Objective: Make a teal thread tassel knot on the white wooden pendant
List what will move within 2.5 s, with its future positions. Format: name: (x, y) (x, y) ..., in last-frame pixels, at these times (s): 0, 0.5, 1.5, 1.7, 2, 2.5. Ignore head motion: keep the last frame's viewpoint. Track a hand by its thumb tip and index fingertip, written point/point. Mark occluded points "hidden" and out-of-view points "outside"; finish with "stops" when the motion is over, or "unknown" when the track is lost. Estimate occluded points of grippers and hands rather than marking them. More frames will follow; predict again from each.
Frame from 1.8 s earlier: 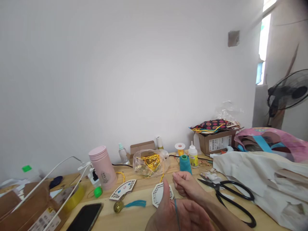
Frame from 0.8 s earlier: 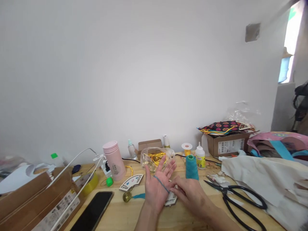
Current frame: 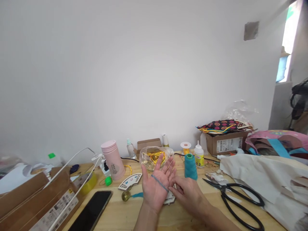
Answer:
teal thread: (160, 183) (159, 183) (156, 181) (166, 190) (169, 195) (162, 191)
left hand: (144, 164)/(162, 154) (142, 166)/(160, 154) (146, 162)/(162, 155) (157, 164)/(177, 166) (158, 167)/(188, 186) (145, 167)/(167, 167)
right hand: (172, 188)/(172, 190) (172, 191)/(171, 194) (173, 193)/(166, 199) (170, 175)/(161, 178) (166, 166)/(158, 168) (169, 196)/(168, 204)

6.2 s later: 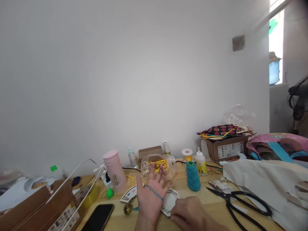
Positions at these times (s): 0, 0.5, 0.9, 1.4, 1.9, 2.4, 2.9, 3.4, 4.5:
teal thread: (155, 192) (168, 205) (171, 214) (155, 198) (171, 211) (175, 225) (151, 194) (179, 215) (149, 194)
left hand: (139, 176)/(152, 164) (160, 176)/(180, 181) (159, 181)/(190, 206) (136, 180)/(153, 165) (162, 180)/(189, 194) (161, 187)/(204, 230) (133, 180)/(148, 165) (167, 181)/(197, 195) (132, 179)/(146, 163)
right hand: (175, 217)/(175, 220) (169, 197)/(174, 199) (163, 185)/(164, 185) unknown

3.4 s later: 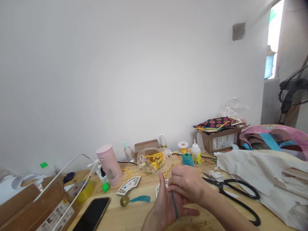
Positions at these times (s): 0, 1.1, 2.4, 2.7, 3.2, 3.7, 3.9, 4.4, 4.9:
teal thread: (174, 204) (145, 186) (162, 198) (155, 189) (156, 189) (153, 187) stops
left hand: (162, 173)/(192, 184) (127, 173)/(142, 156) (151, 171)/(172, 169) (144, 168)/(157, 157) (142, 169)/(157, 158) (140, 168)/(155, 157) (140, 168)/(153, 157) (139, 169)/(152, 156) (137, 170)/(150, 157)
right hand: (167, 186)/(172, 187) (166, 202)/(168, 204) unknown

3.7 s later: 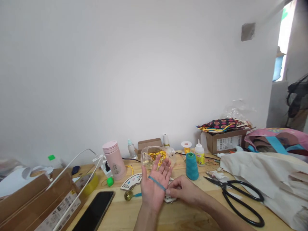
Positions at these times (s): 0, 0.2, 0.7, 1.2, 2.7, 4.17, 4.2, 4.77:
teal thread: (157, 183) (157, 182) (157, 182) (157, 182) (158, 182) (152, 181) (153, 181) (176, 199)
left hand: (145, 165)/(159, 155) (145, 165)/(158, 154) (144, 165)/(156, 154) (142, 166)/(155, 154) (146, 165)/(157, 154) (139, 165)/(149, 155) (141, 165)/(151, 155) (162, 171)/(191, 179)
right hand: (167, 192)/(166, 198) (171, 191)/(167, 192) (173, 189)/(169, 188) (171, 189)/(168, 191) (169, 189)/(167, 191) (174, 194)/(175, 201) (174, 191)/(174, 199) (174, 183)/(175, 184)

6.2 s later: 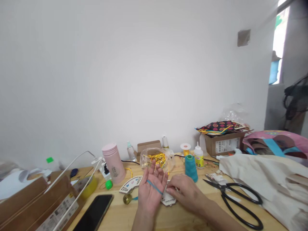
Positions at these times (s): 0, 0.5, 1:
teal thread: (155, 187) (142, 177) (142, 160)
left hand: (150, 168)/(152, 159) (139, 155)/(141, 148) (136, 145)/(131, 138)
right hand: (168, 189)/(169, 194) (172, 173)/(170, 167) (172, 130)/(171, 133)

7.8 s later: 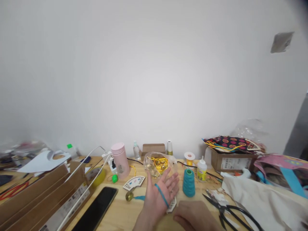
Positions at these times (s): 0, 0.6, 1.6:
teal thread: (162, 195) (169, 210) (165, 196)
left hand: (152, 171)/(173, 169) (156, 176)/(185, 180) (152, 168)/(179, 170)
right hand: (177, 216)/(175, 222) (170, 204)/(168, 213) unknown

